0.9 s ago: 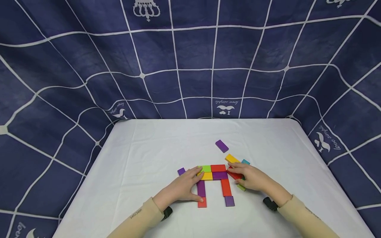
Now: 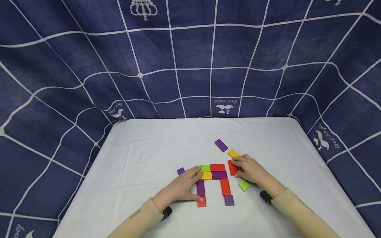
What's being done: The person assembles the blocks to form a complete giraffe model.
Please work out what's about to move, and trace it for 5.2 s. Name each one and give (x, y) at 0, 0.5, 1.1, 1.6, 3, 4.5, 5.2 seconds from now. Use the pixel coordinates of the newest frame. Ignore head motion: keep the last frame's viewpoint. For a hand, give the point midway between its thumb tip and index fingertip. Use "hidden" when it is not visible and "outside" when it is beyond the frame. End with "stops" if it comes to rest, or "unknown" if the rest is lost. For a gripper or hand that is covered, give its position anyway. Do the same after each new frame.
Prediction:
purple rectangular block: (221, 145) (221, 145) (221, 145) (221, 145) (221, 145) (228, 150) (228, 152)
right hand: (232, 170) (230, 166) (227, 167) (228, 167) (220, 146) (227, 150) (227, 151)

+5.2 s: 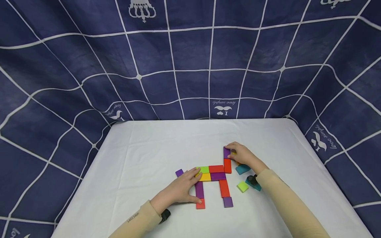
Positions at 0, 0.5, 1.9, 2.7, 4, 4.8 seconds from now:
yellow rectangular block: (233, 152) (233, 152) (237, 156) (234, 140) (226, 141) (226, 141)
right hand: (225, 152) (225, 152) (237, 155) (234, 140) (227, 140) (224, 151)

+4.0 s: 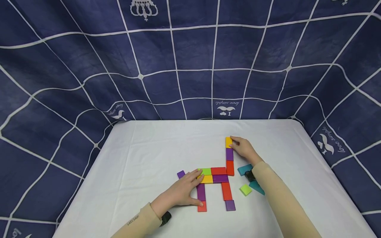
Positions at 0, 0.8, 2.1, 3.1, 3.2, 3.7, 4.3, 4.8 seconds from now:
right hand: (230, 141) (227, 152) (228, 154) (228, 154) (228, 154) (244, 164) (247, 171) (246, 164)

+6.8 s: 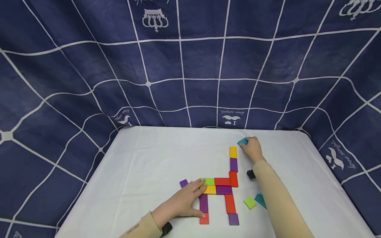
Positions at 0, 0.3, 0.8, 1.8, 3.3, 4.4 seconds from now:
teal rectangular block: (242, 142) (239, 141) (234, 141) stops
lime green square block: (250, 203) (250, 203) (250, 203) (250, 203) (249, 201) (249, 185)
right hand: (244, 142) (239, 143) (234, 145) (232, 147) (245, 199) (246, 189)

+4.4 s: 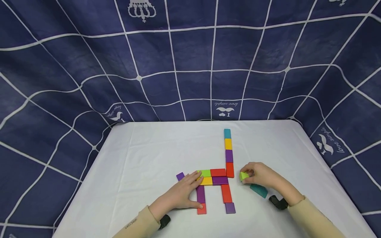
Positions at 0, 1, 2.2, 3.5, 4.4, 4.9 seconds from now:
lime green square block: (244, 176) (238, 132) (227, 127) stops
right hand: (241, 180) (241, 133) (227, 130) (225, 131) (223, 155) (220, 191)

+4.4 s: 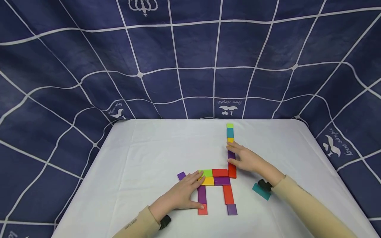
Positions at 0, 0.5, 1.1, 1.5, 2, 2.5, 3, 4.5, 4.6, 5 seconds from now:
right hand: (226, 155) (222, 192) unknown

